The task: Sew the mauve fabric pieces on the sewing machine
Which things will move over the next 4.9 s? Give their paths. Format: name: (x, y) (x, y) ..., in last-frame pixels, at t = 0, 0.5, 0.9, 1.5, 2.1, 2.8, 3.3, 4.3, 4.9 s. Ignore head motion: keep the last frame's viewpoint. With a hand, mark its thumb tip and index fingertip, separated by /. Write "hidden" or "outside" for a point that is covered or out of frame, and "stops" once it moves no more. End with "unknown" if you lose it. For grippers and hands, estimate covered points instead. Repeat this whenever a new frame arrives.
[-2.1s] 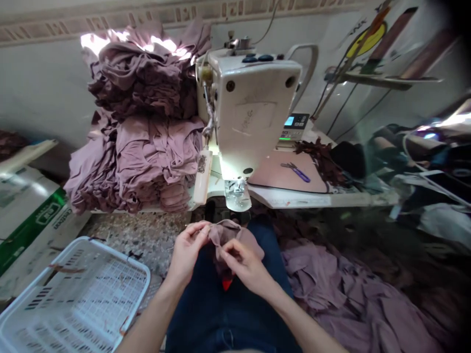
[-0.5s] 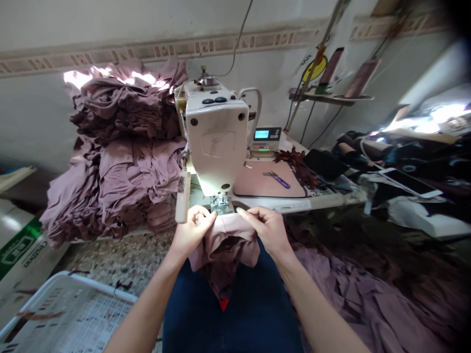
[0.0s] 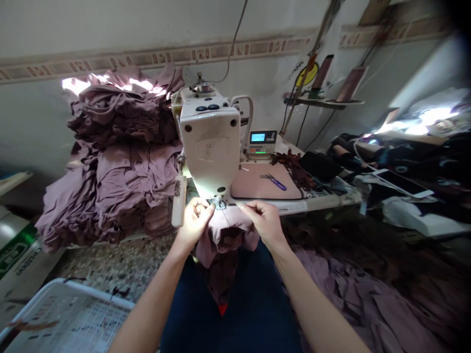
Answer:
mauve fabric piece: (227, 230) (206, 236) (211, 240) (231, 291) (227, 262) (226, 239) (229, 234) (301, 276) hidden
left hand: (216, 204)/(206, 210) (192, 214)/(187, 215) (201, 224)/(199, 233) (225, 271)/(219, 280) (213, 244)/(219, 249) (213, 213)/(204, 218) (212, 205)/(205, 209) (69, 214)/(69, 212) (75, 188)/(66, 193)
right hand: (239, 204)/(242, 213) (233, 231)/(232, 241) (221, 240)/(223, 254) (231, 274)/(235, 281) (238, 240)/(239, 250) (238, 213)/(240, 221) (242, 213)/(245, 220) (297, 234)/(302, 240) (221, 284)/(229, 296)

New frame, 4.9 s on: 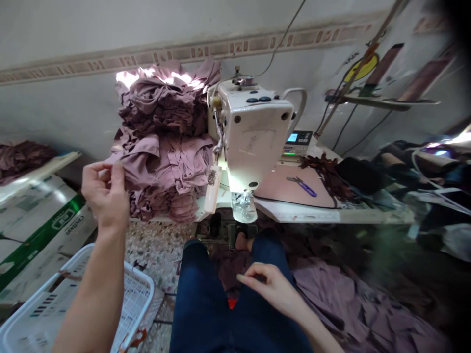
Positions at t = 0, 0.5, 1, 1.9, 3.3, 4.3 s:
mauve fabric piece: (140, 163) (222, 265) (258, 280) (250, 247) (227, 227) (248, 287)
left hand: (124, 166)/(118, 169) (219, 236)/(218, 226) (248, 270)/(245, 277) (234, 224)/(234, 236) (217, 205)/(212, 207) (251, 271)/(243, 277)
right hand: (239, 275)/(245, 288) (219, 270)/(227, 290) (254, 266)/(260, 273) (266, 226)/(270, 237) (258, 229)/(254, 240) (255, 276)/(260, 281)

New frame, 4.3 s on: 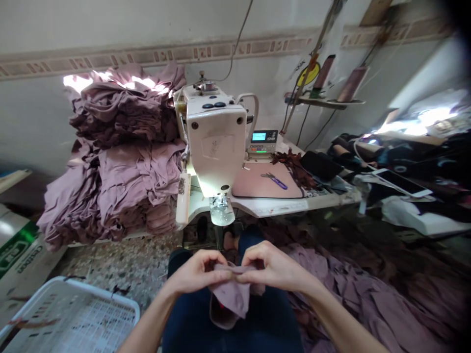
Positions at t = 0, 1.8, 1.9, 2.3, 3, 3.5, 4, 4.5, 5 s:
mauve fabric piece: (232, 292) (221, 271) (220, 272) (221, 270) (220, 283) (221, 275) (221, 277) (221, 276) (222, 285)
purple thread snips: (276, 180) (281, 176) (276, 185) (237, 249) (233, 258) (232, 252) (250, 234) (273, 178) (274, 181)
left hand: (233, 275)/(227, 282) (219, 254)/(218, 253) (217, 252)/(217, 250) (224, 249)/(224, 249) (227, 262)/(225, 265) (226, 255)/(227, 254) (226, 260)/(222, 255) (226, 267)/(221, 258) (222, 270)/(221, 264)
right hand: (238, 280)/(243, 283) (277, 178)/(279, 174) unknown

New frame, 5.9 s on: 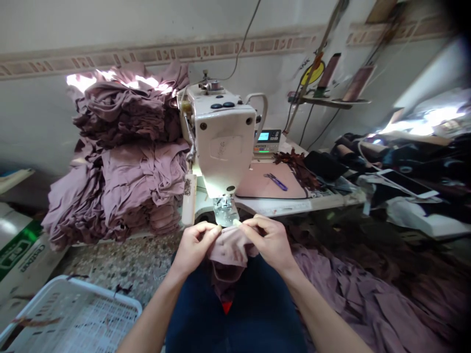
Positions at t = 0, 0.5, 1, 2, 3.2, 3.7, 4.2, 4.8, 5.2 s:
mauve fabric piece: (230, 249) (234, 235) (232, 234) (306, 273) hidden hidden hidden hidden hidden
mauve fabric piece: hidden hidden hidden (170, 179) (229, 284) (229, 268) (231, 250) (235, 235) (230, 239)
left hand: (220, 228)/(220, 238) (220, 207)/(211, 211) (213, 209)/(210, 213) (171, 210)/(167, 208) (228, 271)/(220, 276) (219, 247)/(224, 251) (217, 225)/(218, 233) (222, 206)/(213, 208) (214, 209)/(209, 214)
right hand: (241, 224)/(242, 234) (242, 205)/(244, 216) (249, 218)/(252, 229) (311, 230)/(319, 234) (237, 268)/(241, 278) (243, 246)/(241, 257) (244, 224)/(243, 232) (246, 206)/(245, 213) (248, 214)/(246, 220)

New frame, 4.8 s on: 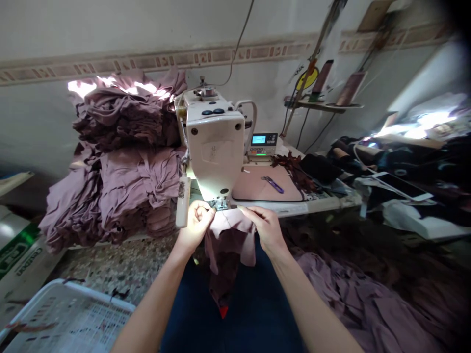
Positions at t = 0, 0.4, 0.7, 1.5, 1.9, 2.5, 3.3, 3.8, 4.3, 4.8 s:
mauve fabric piece: (230, 237) (225, 242) (216, 244) (227, 297) (228, 297) (226, 266) (229, 239) (226, 234) (234, 245) (303, 279)
mauve fabric piece: hidden hidden hidden hidden hidden hidden hidden hidden (154, 173) (167, 203)
left hand: (217, 208)/(209, 211) (210, 211)/(205, 217) (201, 221)/(197, 230) (235, 279)/(233, 280) (232, 321)/(235, 297) (215, 248)/(220, 243) (215, 212)/(206, 214) (203, 208)/(201, 214) (161, 187)/(159, 189) (187, 234)/(185, 232)
right hand: (241, 208)/(240, 215) (243, 217)/(242, 223) (242, 229)/(241, 241) (225, 288)/(230, 296) (231, 290)/(234, 297) (236, 245)/(241, 256) (240, 211)/(241, 219) (246, 222)/(251, 231) (253, 231)/(258, 247) (305, 238)/(314, 244)

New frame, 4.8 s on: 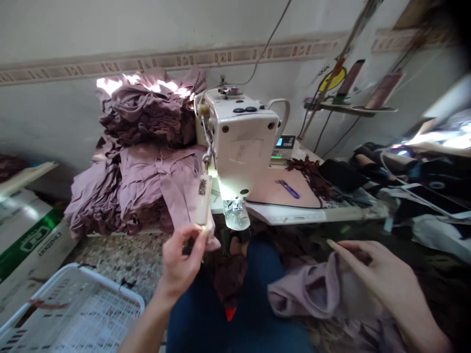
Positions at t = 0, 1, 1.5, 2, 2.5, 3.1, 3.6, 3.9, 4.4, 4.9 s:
mauve fabric piece: (184, 198) (247, 289) (244, 259) (243, 245) (246, 236) (224, 231) (249, 280) (245, 304) (242, 268) (245, 254)
left hand: (202, 231)/(200, 229) (239, 265)/(232, 266) (226, 239)/(230, 248) (230, 217)/(221, 221) (231, 206)/(223, 210) (216, 212)/(209, 216) (232, 250)/(228, 254) (248, 286)/(237, 294) (231, 245)/(236, 250) (231, 225)/(225, 233)
right hand: (326, 247)/(334, 254) (251, 262)/(254, 275) (256, 241)/(253, 251) (256, 219)/(255, 227) (258, 211)/(257, 219) (233, 239)/(224, 244) (245, 279)/(250, 292) (251, 294)/(255, 298) (256, 248)/(254, 258) (254, 225)/(253, 234)

